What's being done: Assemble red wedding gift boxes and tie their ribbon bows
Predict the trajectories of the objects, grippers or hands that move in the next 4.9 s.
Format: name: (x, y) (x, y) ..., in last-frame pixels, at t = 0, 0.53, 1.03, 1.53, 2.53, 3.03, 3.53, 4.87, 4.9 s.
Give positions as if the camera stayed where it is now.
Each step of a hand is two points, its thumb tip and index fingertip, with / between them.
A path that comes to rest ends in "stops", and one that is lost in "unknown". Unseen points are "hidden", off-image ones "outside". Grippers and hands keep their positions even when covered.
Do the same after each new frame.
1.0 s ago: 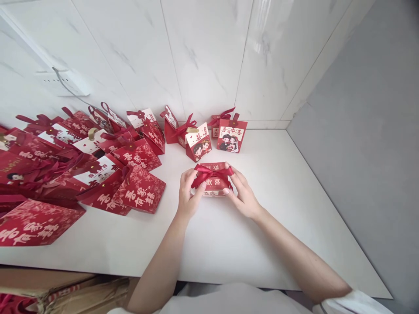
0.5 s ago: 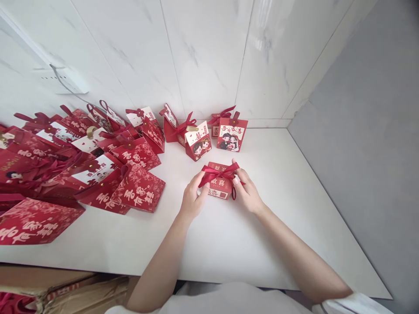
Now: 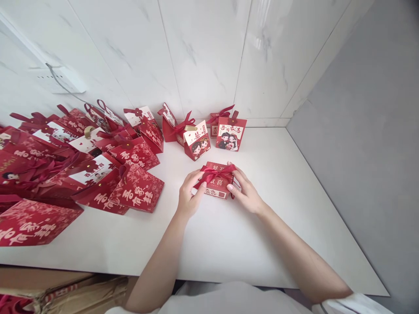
red gift box with ribbon bow and cord handles: (217, 179) (218, 179) (218, 179) (220, 176) (256, 159) (203, 171) (92, 203) (124, 196) (129, 190)
left hand: (205, 183)/(206, 172) (201, 180)/(200, 182) (207, 189)/(199, 172) (212, 187)/(202, 164) (212, 190)/(210, 176) (216, 193)/(190, 170) (79, 252)/(88, 206) (151, 212)/(97, 208) (157, 204)/(101, 201)
right hand: (228, 186)/(226, 167) (232, 189)/(234, 180) (237, 196)/(237, 187) (232, 189)/(237, 161) (256, 172)/(272, 149) (208, 191)/(228, 166) (205, 204)/(206, 188) (206, 189)/(206, 180) (206, 189)/(206, 180)

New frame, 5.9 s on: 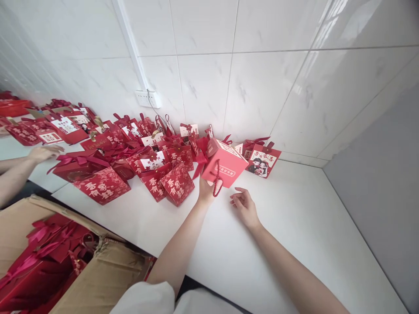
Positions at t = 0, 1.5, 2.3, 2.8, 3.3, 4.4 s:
red gift box with ribbon bow and cord handles: (223, 163) hidden (68, 166) hidden hidden hidden
red floral gift box with ribbon loop: (177, 184) (177, 184) (177, 184) (177, 184) (177, 184) (220, 202)
right hand: (235, 196)/(236, 190) (279, 187)/(271, 195) (232, 201)/(233, 208) (232, 200)/(232, 206) (232, 200)/(232, 207) (231, 209)/(230, 204)

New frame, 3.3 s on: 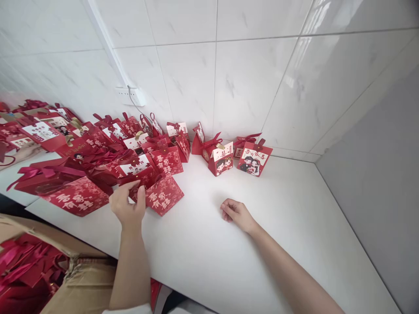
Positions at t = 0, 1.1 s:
red floral gift box with ribbon loop: (164, 194) (209, 209)
right hand: (222, 205)/(223, 212) (221, 216)/(220, 210)

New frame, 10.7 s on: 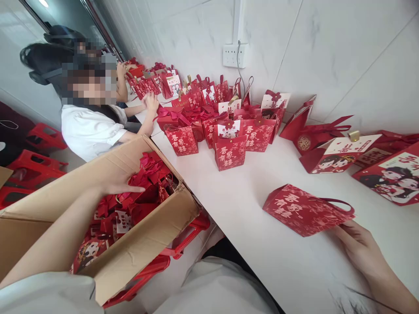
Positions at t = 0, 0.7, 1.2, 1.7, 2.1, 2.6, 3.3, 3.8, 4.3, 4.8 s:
red floral gift box with ribbon loop: (302, 210) (306, 209) (303, 209) (297, 204) (299, 198) (314, 194) (357, 212) stops
right hand: (329, 222)/(321, 214) (328, 224)/(322, 215) (325, 222)/(319, 214) (337, 216)/(321, 205) (314, 220)/(321, 194) (346, 209)/(353, 190) outside (404, 205)/(398, 201) (391, 211)/(384, 198) (389, 213)/(386, 202)

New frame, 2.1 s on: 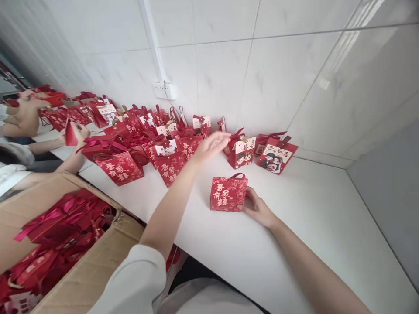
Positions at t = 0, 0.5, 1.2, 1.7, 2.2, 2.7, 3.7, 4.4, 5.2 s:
red floral gift box with ribbon loop: (228, 194) (235, 187) (253, 190) (254, 191) (254, 191) (253, 191) (255, 190) (257, 193) (259, 196)
left hand: (228, 141)/(232, 137) (237, 181)/(234, 176) (266, 166)/(257, 171) (258, 170)/(250, 176) (258, 172)/(241, 176) (260, 173)/(250, 179) (260, 176)/(248, 180) (260, 180)/(253, 182) (261, 183)/(253, 184)
right hand: (240, 207)/(240, 186) (251, 191)/(252, 177) (275, 169)/(277, 168) (266, 178)/(263, 176) (266, 183)/(259, 177) (265, 185)/(260, 179) (269, 183)/(270, 175) (269, 179)/(266, 182) (270, 184)/(266, 186)

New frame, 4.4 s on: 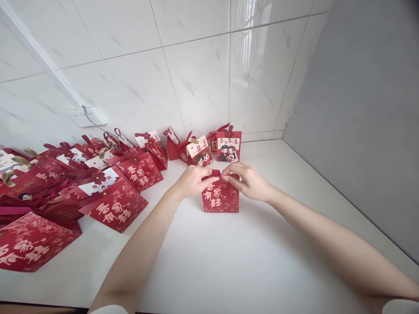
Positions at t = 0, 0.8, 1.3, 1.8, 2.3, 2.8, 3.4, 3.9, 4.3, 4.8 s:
red floral gift box with ribbon loop: (221, 195) (223, 198) (225, 199) (226, 201) (229, 193) (224, 179) (221, 168) (220, 169) (221, 174) (220, 173)
left hand: (218, 179)/(214, 184) (220, 183)/(214, 187) (227, 185)/(223, 186) (232, 184)/(222, 189) (227, 176)/(219, 184) (213, 171)/(208, 161) (208, 169)/(215, 167) (214, 182)/(216, 178) (213, 190)/(217, 180) (214, 192)/(216, 181)
right hand: (225, 176)/(225, 180) (227, 180)/(225, 183) (224, 187)/(233, 177) (225, 173)/(229, 176) (229, 167)/(232, 167) (232, 171)/(235, 155) (233, 168)/(233, 175) (232, 176)/(226, 175) (234, 189)/(226, 183) (234, 190)/(229, 185)

